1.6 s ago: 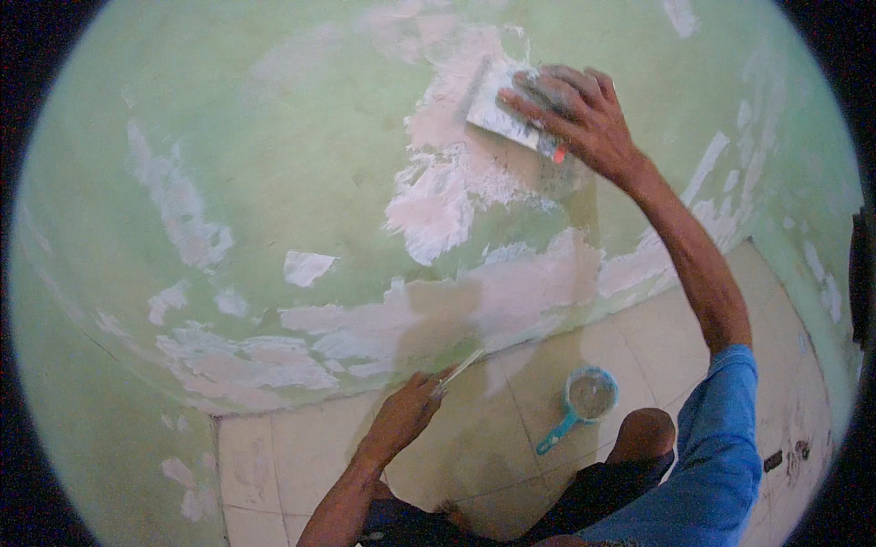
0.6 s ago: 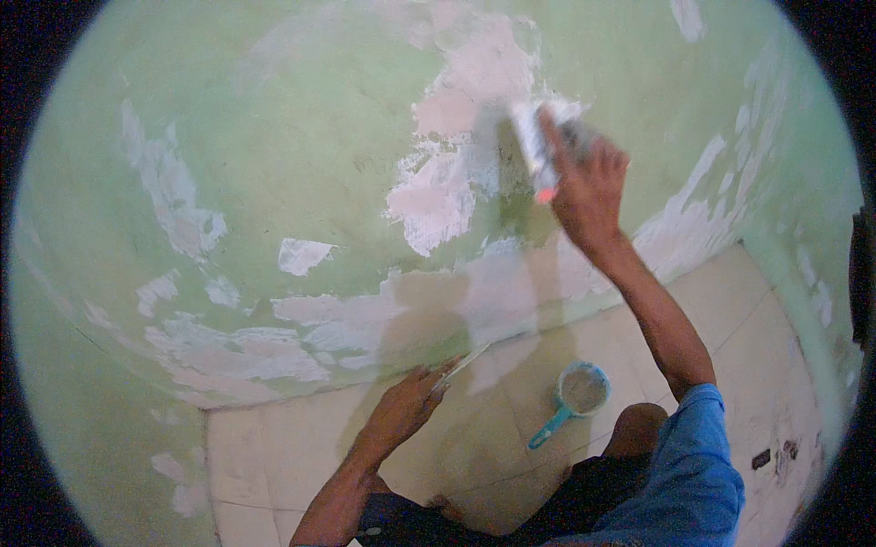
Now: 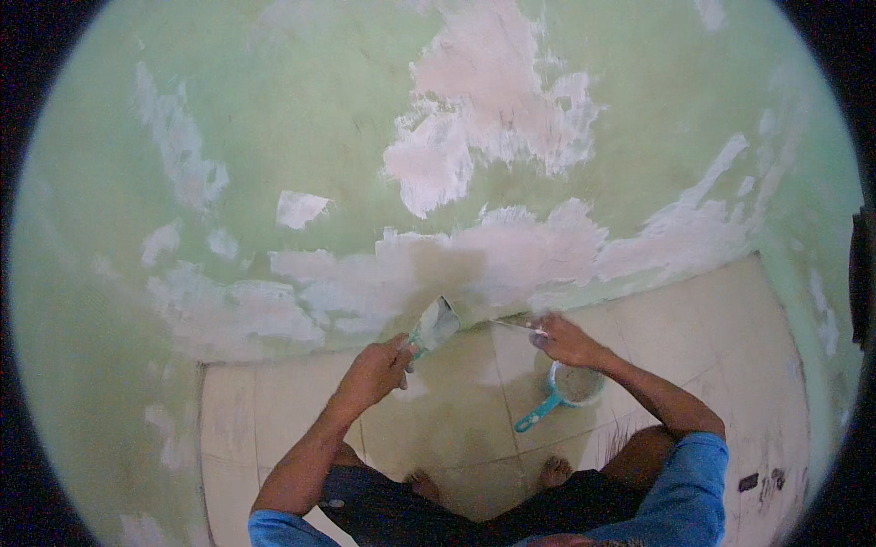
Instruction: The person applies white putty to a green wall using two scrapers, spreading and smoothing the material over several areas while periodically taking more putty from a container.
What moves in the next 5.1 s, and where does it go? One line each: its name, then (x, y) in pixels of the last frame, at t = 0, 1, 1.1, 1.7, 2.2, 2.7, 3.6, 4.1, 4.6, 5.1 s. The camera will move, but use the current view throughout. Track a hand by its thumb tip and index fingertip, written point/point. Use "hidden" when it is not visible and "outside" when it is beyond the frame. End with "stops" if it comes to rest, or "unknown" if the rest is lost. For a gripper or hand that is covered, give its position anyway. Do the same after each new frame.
flat metal scraper with red edge: (520, 327) (590, 350) (579, 357) (553, 375) (582, 363) (596, 295) (585, 274) (533, 317) (578, 261) (570, 118)
green-handled putty knife: (426, 335) (523, 406) (524, 408) (525, 415) (533, 405) (500, 358) (512, 340) (493, 343) (358, 321) (261, 343)
left hand: (412, 351)/(410, 351) (532, 413)/(528, 418) (532, 416)/(528, 423) (536, 421)/(534, 432) (530, 413)/(531, 425) (500, 362)/(500, 369) (505, 353)/(509, 348) (493, 350)/(499, 357) (352, 344)/(375, 349) (252, 366)/(272, 363)
right hand: (530, 345)/(522, 331) (599, 347)/(601, 332) (590, 357)/(590, 345) (552, 380)/(557, 373) (585, 371)/(586, 365) (607, 310)/(602, 298) (596, 291)/(588, 273) (560, 346)/(534, 328) (588, 270)/(582, 250) (572, 150)/(568, 108)

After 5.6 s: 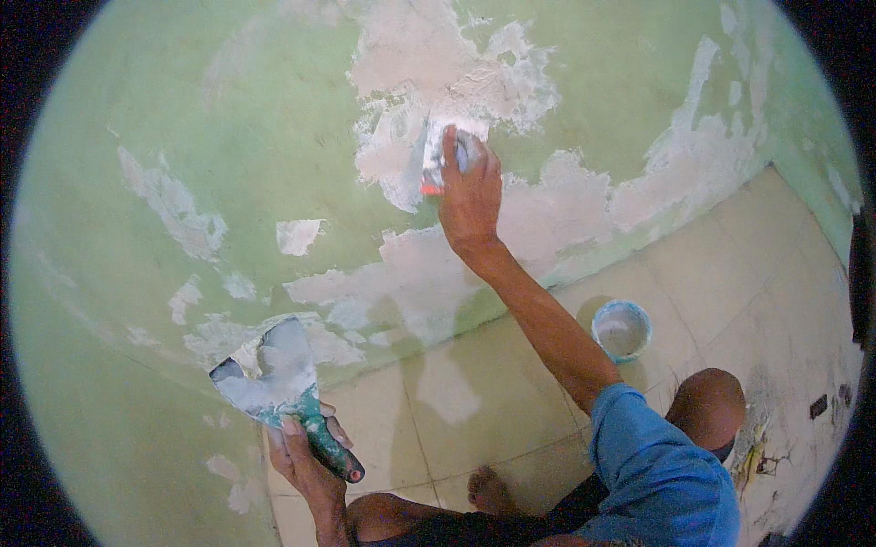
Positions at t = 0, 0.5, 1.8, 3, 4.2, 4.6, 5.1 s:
flat metal scraper with red edge: (449, 155) (438, 156) (512, 149) (507, 126) (543, 114) (560, 85) (503, 116)
green-handled putty knife: (287, 392) (289, 392) (295, 388) (299, 392) (305, 393) (309, 388) (299, 396)
left hand: (280, 416)/(309, 412) (289, 416)/(311, 411) (290, 408)/(314, 404) (296, 412)/(316, 405) (297, 411)/(323, 406) (301, 408)/(327, 403) (295, 413)/(319, 407)
right hand: (454, 173)/(455, 126) (454, 170)/(446, 119) (537, 167)/(507, 124) (501, 157)/(495, 104) (570, 131)/(525, 106) (557, 118)/(553, 64) (503, 144)/(498, 91)

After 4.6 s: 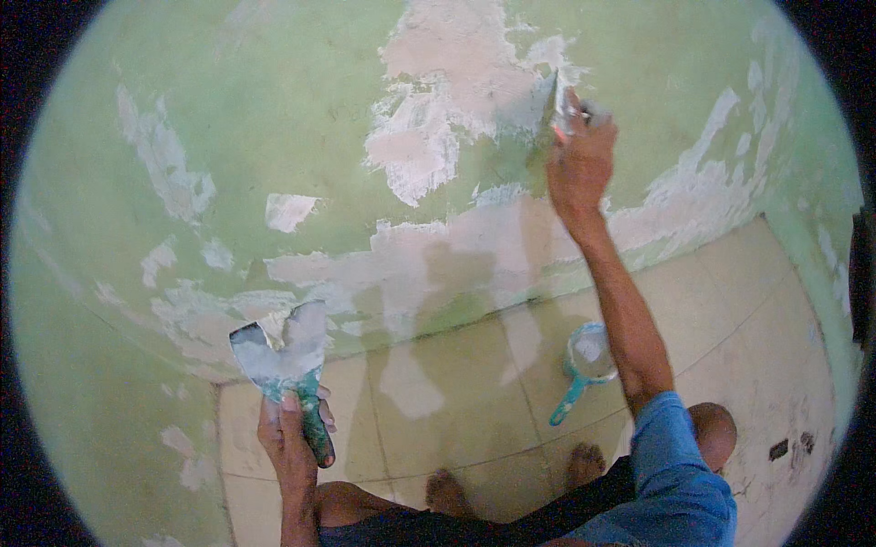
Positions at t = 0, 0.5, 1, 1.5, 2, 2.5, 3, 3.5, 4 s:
flat metal scraper with red edge: (563, 108) (506, 128) (529, 145) (512, 150) (473, 159) (506, 204) (552, 235) (632, 200) (600, 236)
green-handled putty knife: (289, 372) (277, 380) (279, 380) (281, 378) (279, 381) (284, 380) (344, 350) (434, 296) (531, 313)
left hand: (280, 392)/(304, 390) (273, 397)/(296, 393) (273, 398)/(296, 396) (273, 395)/(300, 394) (275, 396)/(300, 396) (278, 393)/(302, 391) (333, 368)/(357, 366) (425, 303)/(432, 305) (518, 312)/(525, 318)
right hand: (554, 138)/(561, 89) (500, 155)/(506, 105) (534, 170)/(530, 122) (520, 178)/(507, 124) (495, 178)/(477, 125) (510, 215)/(499, 191) (578, 222)/(561, 203) (664, 243)/(646, 213) (628, 240)/(619, 211)

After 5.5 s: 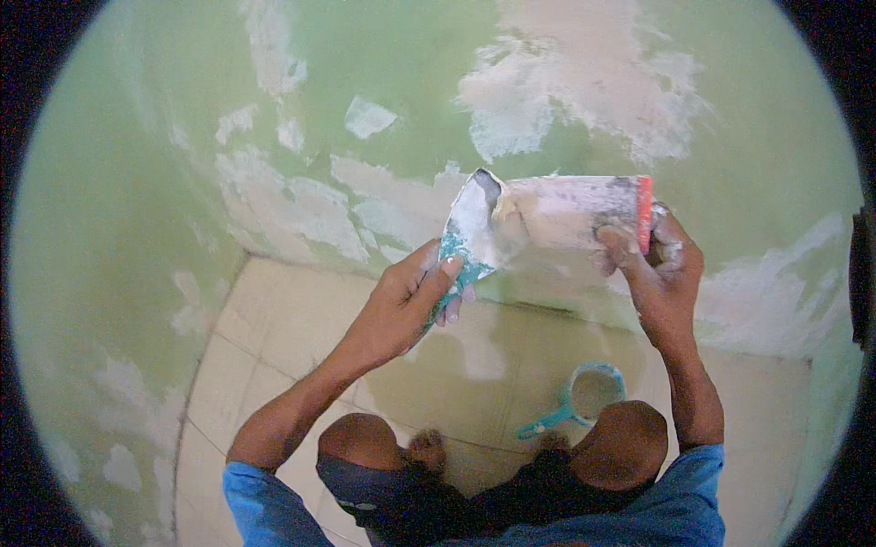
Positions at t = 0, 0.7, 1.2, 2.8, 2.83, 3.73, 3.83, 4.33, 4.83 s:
flat metal scraper with red edge: (578, 213) (636, 154) (702, 129) (621, 133) (618, 128) (614, 137) (617, 126) (684, 132) (631, 73)
green-handled putty knife: (465, 246) (469, 294) (452, 314) (451, 318) (449, 317) stops
left hand: (455, 259)/(467, 269) (450, 319)/(455, 304) (427, 328)/(431, 328) (429, 328)/(434, 327) (430, 328)/(435, 326) (426, 323)/(430, 332) (424, 322)/(428, 331) (420, 324)/(420, 332) (421, 329)/(425, 327)
right hand: (605, 238)/(614, 227) (635, 170)/(654, 167) (700, 138)/(715, 147) (647, 143)/(653, 119) (644, 142)/(650, 117) (633, 152)/(638, 126) (629, 140)/(643, 112) (691, 141)/(702, 131) (643, 82)/(663, 66)

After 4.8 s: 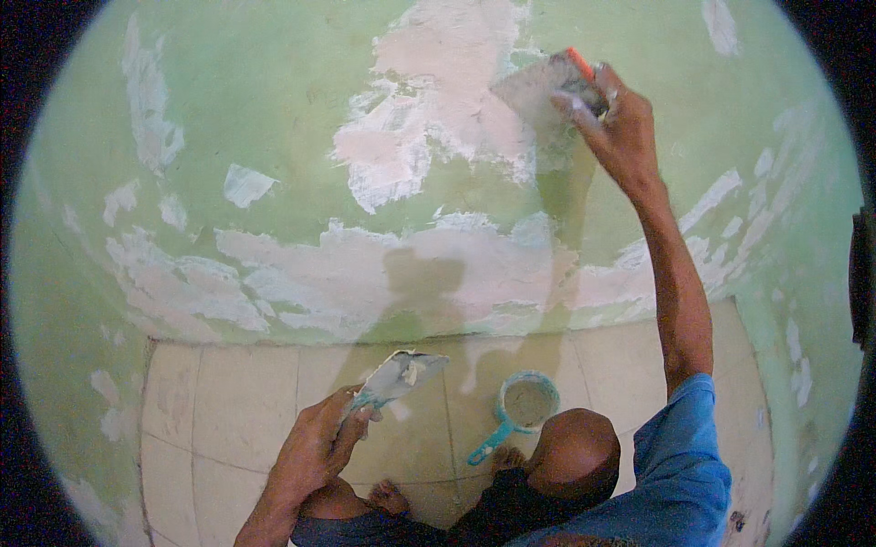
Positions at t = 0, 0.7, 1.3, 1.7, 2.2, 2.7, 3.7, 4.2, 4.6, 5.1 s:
flat metal scraper with red edge: (545, 90) (541, 107) (554, 141) (548, 66) (541, 126) (598, 114) (560, 131) (584, 94) (604, 156) (627, 27)
right hand: (560, 99)/(579, 79) (558, 119)/(572, 85) (573, 152)/(583, 130) (562, 76)/(577, 57) (554, 139)/(571, 110) (603, 125)/(619, 113) (570, 145)/(593, 128) (600, 107)/(620, 103) (618, 163)/(627, 144) (637, 36)/(650, 30)

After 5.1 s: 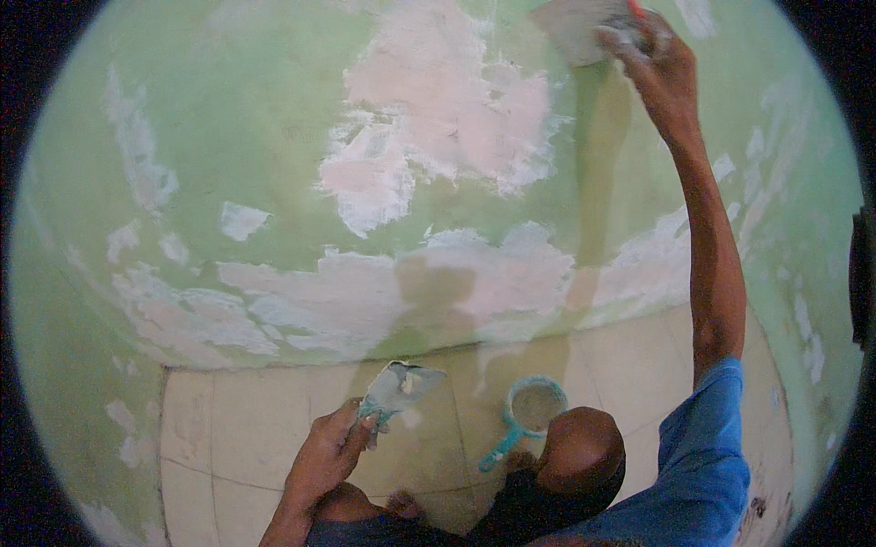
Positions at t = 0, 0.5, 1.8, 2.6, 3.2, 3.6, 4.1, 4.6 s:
flat metal scraper with red edge: (589, 27) (525, 262) (517, 89) (526, 84) (527, 70) (554, 54) (582, 68) (564, 82)
green-handled putty knife: (386, 397) (354, 363) (316, 382) (345, 399) (351, 397) (345, 400) (346, 400) (338, 398)
left hand: (372, 417)/(374, 420) (341, 372)/(360, 369) (308, 415)/(308, 381) (336, 437)/(337, 394) (343, 431)/(343, 398) (340, 435)/(339, 397) (340, 430)/(338, 401) (334, 425)/(329, 403)
right hand: (598, 35)/(612, 26) (543, 268)/(535, 230) (544, 110)/(524, 54) (552, 105)/(513, 55) (554, 101)/(519, 45) (565, 84)/(544, 26) (586, 97)/(574, 39) (573, 105)/(554, 52)

